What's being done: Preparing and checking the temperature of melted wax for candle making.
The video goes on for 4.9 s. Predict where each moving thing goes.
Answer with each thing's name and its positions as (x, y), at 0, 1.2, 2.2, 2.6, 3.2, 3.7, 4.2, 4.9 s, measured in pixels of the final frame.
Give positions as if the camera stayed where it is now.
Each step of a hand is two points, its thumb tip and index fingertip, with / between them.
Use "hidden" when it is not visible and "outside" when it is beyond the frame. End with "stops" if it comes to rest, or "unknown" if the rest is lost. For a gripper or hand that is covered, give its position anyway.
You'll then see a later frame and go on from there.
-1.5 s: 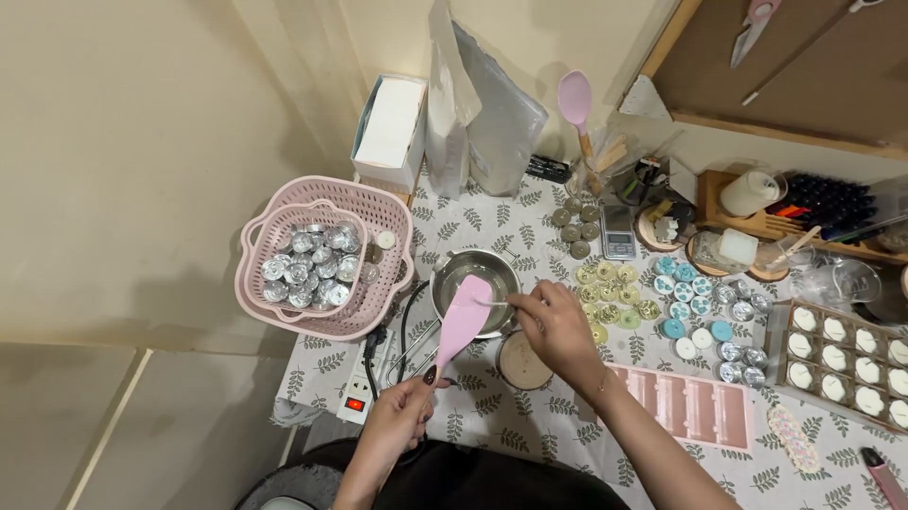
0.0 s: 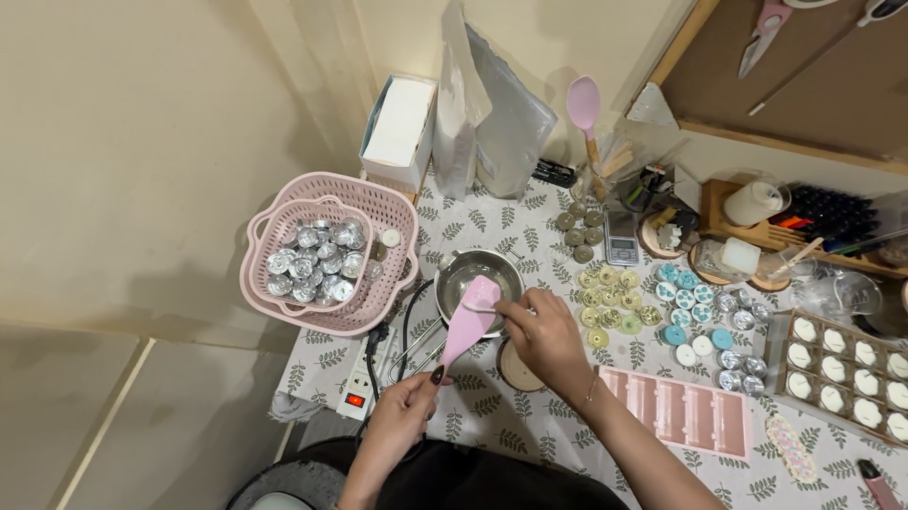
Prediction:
pink silicone spatula with wooden handle: (458, 340) (460, 345) (447, 340) stops
small white plastic spoon: (488, 310) (491, 299) (483, 307) (488, 300) (500, 293) (490, 305) (485, 311) (501, 302)

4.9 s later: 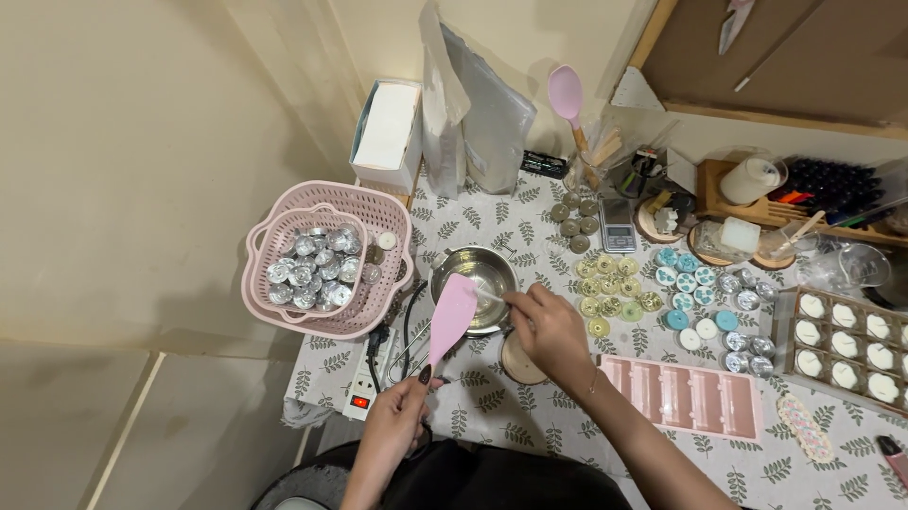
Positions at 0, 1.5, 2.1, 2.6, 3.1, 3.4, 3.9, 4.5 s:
small white plastic spoon: (497, 297) (512, 289) (510, 289) (510, 288) (513, 285) (513, 286) (515, 285) (500, 293)
right hand: (515, 310)/(508, 298) (525, 298)/(521, 289) (524, 298)/(518, 289) (524, 297)/(519, 288) (527, 295)/(522, 285) (529, 296)/(522, 288) (532, 297)/(525, 289) (517, 305)/(513, 293)

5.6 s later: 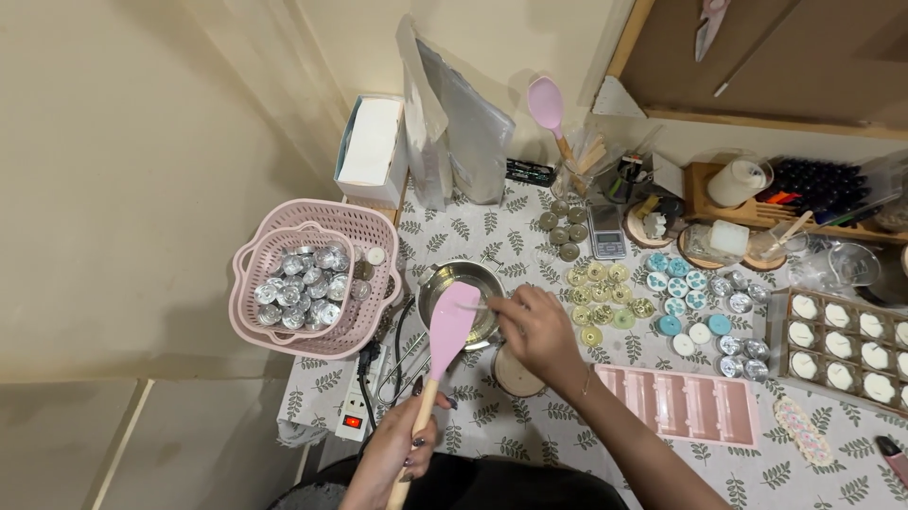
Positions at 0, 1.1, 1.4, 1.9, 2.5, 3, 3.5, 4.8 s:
small white plastic spoon: (480, 306) (474, 294) (466, 311) (462, 315) (470, 289) (469, 287) (469, 284) (488, 290)
right hand: (503, 315)/(494, 304) (496, 305)/(486, 294) (488, 318)/(476, 306) (486, 323)/(472, 309) (489, 298)/(480, 287) (488, 295)/(479, 283) (486, 295)/(478, 282) (500, 297)/(494, 287)

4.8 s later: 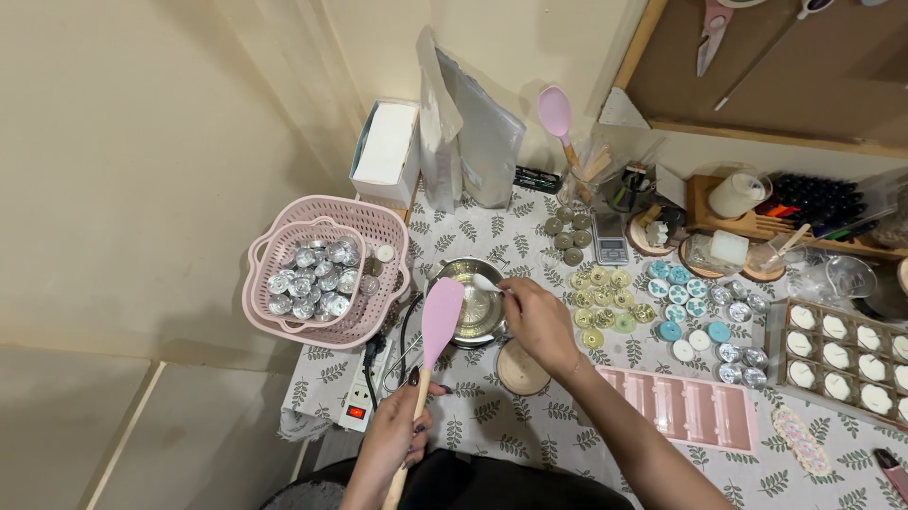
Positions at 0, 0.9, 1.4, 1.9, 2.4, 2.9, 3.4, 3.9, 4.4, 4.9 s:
small white plastic spoon: (497, 289) (496, 288) (501, 285) (497, 283) (505, 288) (509, 285) (514, 281) (518, 285) (513, 289) (506, 287)
right hand: (508, 296)/(502, 286) (508, 296)/(508, 291) (511, 293)/(509, 287) (508, 291)/(506, 288) (523, 294)/(520, 293) (525, 293)/(521, 285) (529, 292)/(525, 282) (539, 299)/(535, 288) (533, 303)/(530, 290) (525, 300)/(523, 289)

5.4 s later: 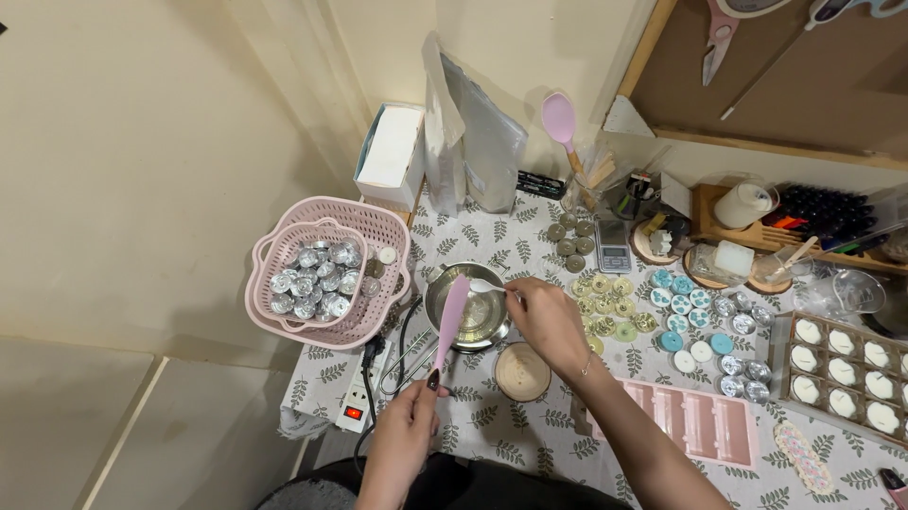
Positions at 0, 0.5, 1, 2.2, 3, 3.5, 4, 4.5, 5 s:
small white plastic spoon: (497, 288) (489, 299) (488, 296) (492, 298) (487, 304) (500, 298) (496, 297) (488, 299) (498, 292)
right hand: (510, 296)/(508, 287) (500, 305)/(500, 300) (498, 302)/(498, 297) (503, 305)/(504, 300) (500, 312)/(498, 305) (515, 310)/(513, 303) (516, 311)/(505, 302) (511, 317)/(498, 305) (519, 308)/(507, 294)

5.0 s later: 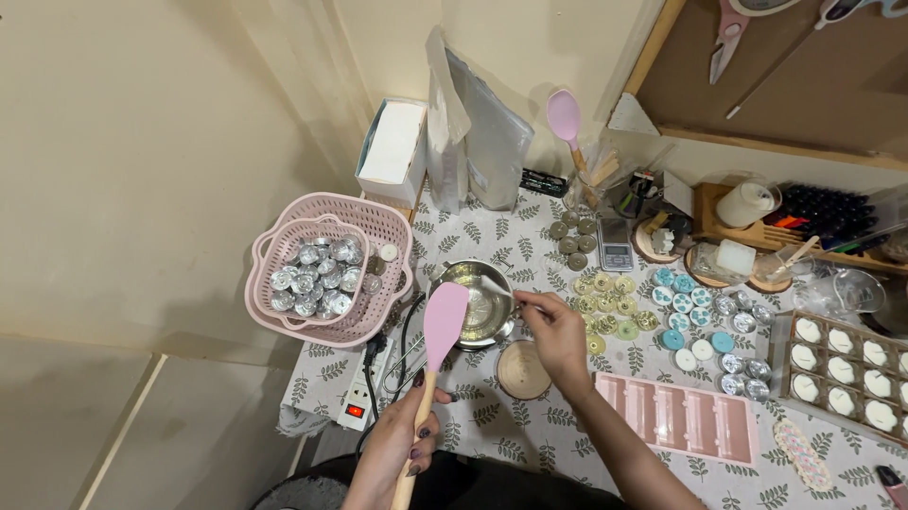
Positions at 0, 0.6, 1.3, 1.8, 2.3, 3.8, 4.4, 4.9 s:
pink silicone spatula with wooden handle: (437, 350) (429, 348) (431, 323) (575, 329) (624, 344) (352, 310) (311, 315) (324, 303)
small white plastic spoon: (505, 292) (521, 294) (520, 310) (640, 379) (666, 428) hidden hidden hidden
left hand: (421, 387)/(446, 404) (415, 394)/(438, 408) (435, 380)/(448, 385) (552, 370)/(567, 376) (605, 382)/(615, 389) (353, 358)/(378, 351) (316, 361)/(329, 346) (322, 343)/(345, 338)
right hand: (527, 308)/(515, 294) (542, 308)/(533, 295) (543, 320)/(530, 311) (662, 410)/(653, 398) (682, 452)/(673, 448) (449, 217)/(449, 204) (393, 173)/(394, 138) (406, 145)/(412, 142)

